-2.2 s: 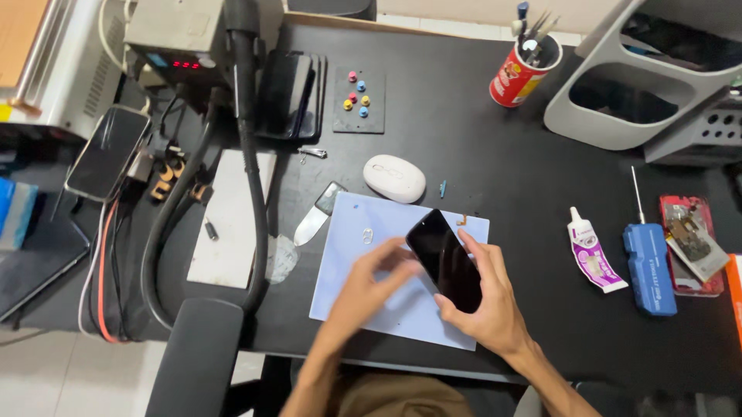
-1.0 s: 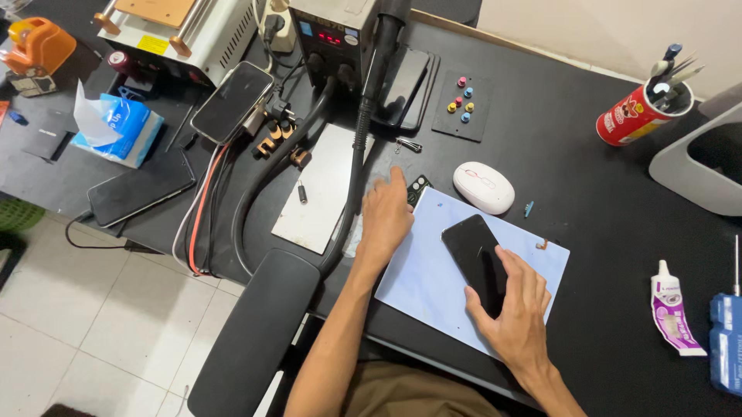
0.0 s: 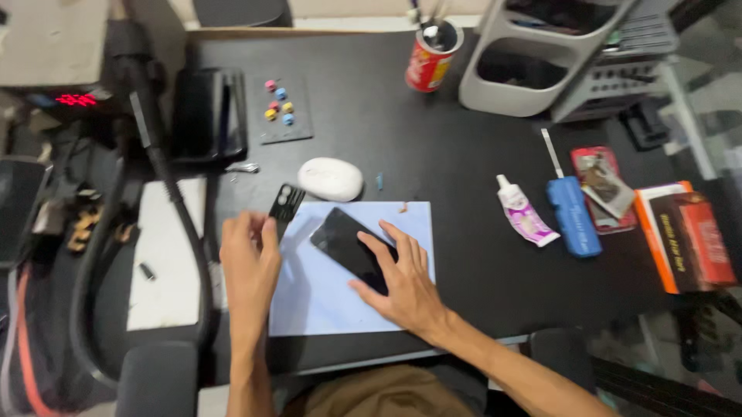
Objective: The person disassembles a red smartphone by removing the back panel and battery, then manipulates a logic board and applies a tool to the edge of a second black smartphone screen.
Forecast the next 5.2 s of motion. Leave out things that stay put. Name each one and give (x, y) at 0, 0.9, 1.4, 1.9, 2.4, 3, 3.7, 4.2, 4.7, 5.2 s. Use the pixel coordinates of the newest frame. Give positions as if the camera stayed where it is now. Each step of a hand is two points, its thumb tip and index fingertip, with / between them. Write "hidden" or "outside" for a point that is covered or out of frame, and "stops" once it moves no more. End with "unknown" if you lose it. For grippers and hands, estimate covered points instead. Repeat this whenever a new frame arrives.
black smartphone screen: (354, 248) (371, 260) stops
thin metal pry tool with black handle: (282, 212) (295, 230) (212, 260) (91, 330) (69, 357) (129, 325) (257, 275) (302, 251) (327, 237) (326, 231)
red can holding tools: (432, 57) (432, 57) (432, 57) (432, 57) (432, 57) (432, 57) (432, 57) (432, 57) (438, 57) (402, 97)
left hand: (271, 222)/(267, 223) (289, 241)/(288, 239) (219, 254)/(220, 251) (129, 316)/(125, 321) (119, 333)/(115, 329) (156, 329)/(148, 330) (253, 282)/(250, 280) (305, 261)/(305, 270) (325, 256)/(325, 267) (324, 252)/(325, 263)
right hand: (355, 283)/(366, 233) (385, 235)/(399, 197) (277, 240)/(277, 235) (185, 291)/(193, 287) (151, 330)/(171, 312) (219, 292)/(217, 278) (325, 268)/(328, 261) (374, 182)/(378, 177) (414, 63)/(454, 36) (381, 120)/(410, 73)

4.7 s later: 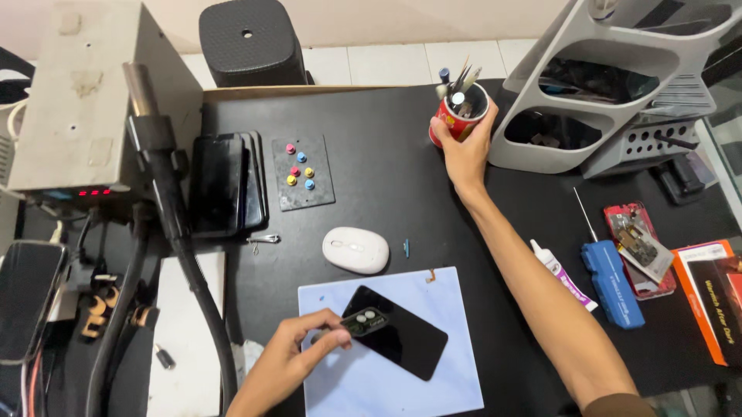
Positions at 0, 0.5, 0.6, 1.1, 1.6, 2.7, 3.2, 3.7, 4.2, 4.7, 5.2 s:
black smartphone screen: (397, 332) (397, 332) (397, 332) (397, 332) (397, 332) (397, 332) (397, 332) (394, 347) (385, 350) (395, 350) (405, 349)
thin metal pry tool with black handle: (351, 328) (350, 322) (350, 322) (349, 317) (351, 319) (349, 304) (481, 310) (495, 277) (477, 299) (457, 322) (436, 347)
red can holding tools: (459, 116) (426, 169) (422, 173) (401, 196) (416, 176) (380, 138) stops
left hand: (346, 336)/(346, 346) (345, 330)/(346, 340) (345, 331)/(346, 340) (342, 330)/(342, 340) (344, 333)/(346, 342) (340, 319)/(348, 316) (345, 363)/(351, 309) (341, 351)/(364, 296) (354, 383)/(368, 307) (356, 383)/(370, 305) (398, 392)/(395, 308)
right hand: (435, 121)/(476, 94) (403, 189)/(435, 145) (397, 196)/(429, 150) (370, 222)/(411, 170) (387, 189)/(441, 148) (400, 275)/(405, 239) (471, 311)/(463, 301) (471, 293)/(470, 283) (414, 380)/(409, 372) (413, 383)/(407, 379) (434, 370)/(423, 317)

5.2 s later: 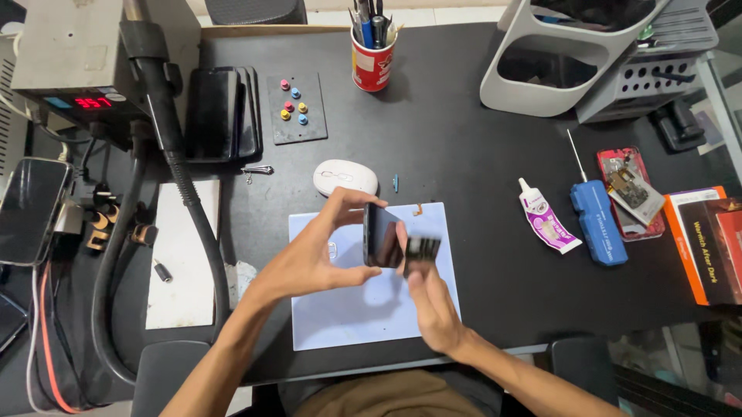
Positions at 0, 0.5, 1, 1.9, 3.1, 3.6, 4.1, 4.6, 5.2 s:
black smartphone screen: (383, 236) (304, 200) (147, 174) (186, 188) (346, 271) (363, 289) (361, 263) stops
thin metal pry tool with black handle: (419, 257) (431, 226) (410, 230) (373, 238) (435, 220) (479, 254) (460, 258) (458, 263) (468, 282)
small silver SIM tray: (333, 249) hidden hidden (404, 198) (409, 194) stops
left hand: (376, 278)/(375, 204) (268, 193)/(284, 129) (45, 136)/(139, 85) (101, 142)/(181, 98) (308, 203)/(368, 212) (326, 214)/(383, 228) (347, 242)/(383, 230) (359, 246)/(383, 235) (361, 260)/(385, 244)
right hand: (415, 275)/(407, 233) (421, 249)/(409, 227) (350, 275)/(347, 260) (394, 254)/(396, 244) (421, 243)/(416, 234) (417, 247)/(420, 236) (405, 250)/(409, 240) (403, 250)/(407, 241) (407, 265)/(412, 253)

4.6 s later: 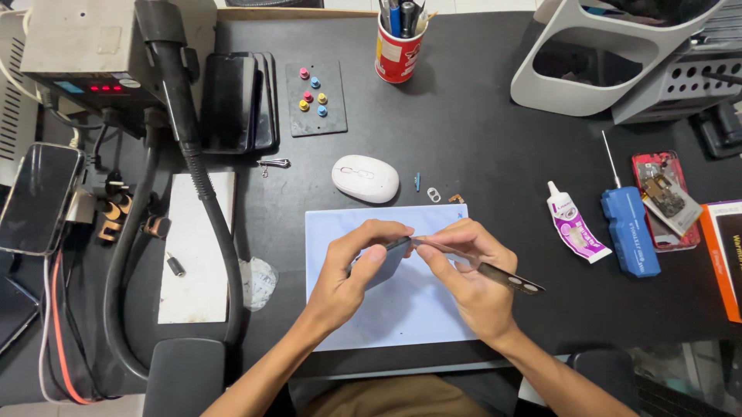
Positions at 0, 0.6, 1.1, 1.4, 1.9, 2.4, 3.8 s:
thin metal pry tool with black handle: (483, 269) (494, 290) (497, 299) (497, 297) (498, 297) (498, 296) (476, 273)
left hand: (383, 247)/(406, 235) (384, 262)/(408, 246) (386, 270)/(412, 252) (385, 271)/(410, 253) (385, 269)/(410, 251) (385, 266)/(409, 249) (388, 247)/(404, 241)
right hand: (425, 252)/(429, 243) (429, 268)/(436, 257) (431, 273)/(439, 264) (431, 273)/(439, 264) (429, 271)/(436, 262) (429, 271)/(436, 262) (421, 259)/(424, 246)

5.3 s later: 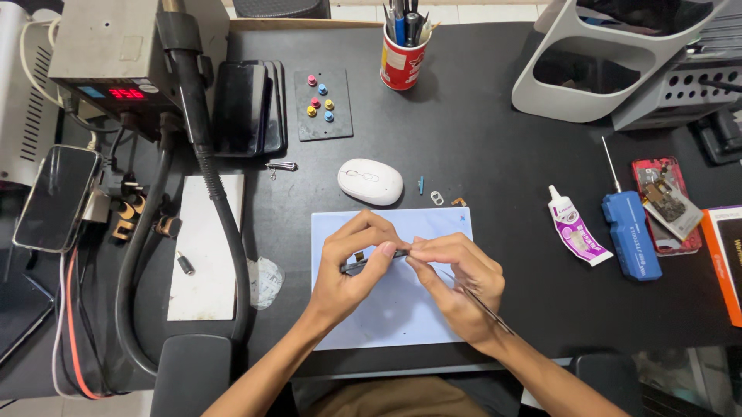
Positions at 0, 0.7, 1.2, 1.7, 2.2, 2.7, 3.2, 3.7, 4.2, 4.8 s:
black smartphone screen: (373, 262) (368, 258) (364, 268) (365, 258) (369, 245) (370, 249) (373, 254) stops
thin metal pry tool with black handle: (473, 298) (464, 295) (463, 314) (462, 303) (466, 289) (455, 322) (450, 318) (449, 319) (447, 314) (432, 344)
left hand: (391, 249)/(402, 249) (378, 261)/(333, 248) (406, 271)/(363, 261) (401, 271)/(372, 268) (398, 262)/(392, 250) (402, 258)/(388, 247) (398, 266)/(391, 252) (399, 265)/(390, 253) (398, 266)/(390, 255) (404, 269)/(394, 258)
right hand: (412, 264)/(416, 251) (405, 270)/(407, 256) (399, 285)/(400, 271) (404, 278)/(406, 266) (406, 266)/(408, 252) (413, 272)/(425, 271) (407, 270)/(421, 271) (408, 269)/(422, 270) (409, 263)/(421, 264) (404, 290)/(415, 293)

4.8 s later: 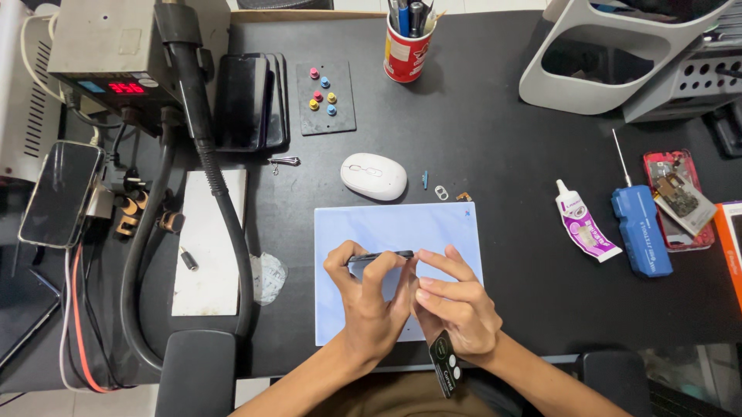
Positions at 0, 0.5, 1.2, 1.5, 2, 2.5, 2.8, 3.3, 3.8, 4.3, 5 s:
black smartphone screen: (379, 257) (378, 257) (378, 259) (377, 257) (375, 255) (369, 257) (369, 260) (377, 256) (385, 246) (381, 244) (376, 232)
thin metal pry tool with black handle: (437, 343) (454, 324) (454, 323) (452, 323) (452, 310) (457, 292) (463, 298) (467, 293) (474, 275) (476, 252) (520, 236)
left hand: (409, 267)/(399, 256) (409, 264)/(396, 256) (408, 267)/(393, 258) (409, 266)/(400, 246) (406, 266)/(400, 246) (405, 269)/(393, 249) (405, 273)/(393, 249) (407, 272)/(382, 237) (409, 265)/(379, 232) (413, 254)/(354, 214) (393, 256)/(383, 196)
right hand: (409, 289)/(420, 291) (414, 271)/(429, 274) (414, 269)/(428, 272) (412, 269)/(426, 270) (413, 264)/(423, 265) (414, 266)/(414, 260) (414, 277)/(413, 265) (419, 276)/(416, 266) (425, 266)/(425, 256) (424, 250)/(427, 245) (456, 242)/(461, 235)

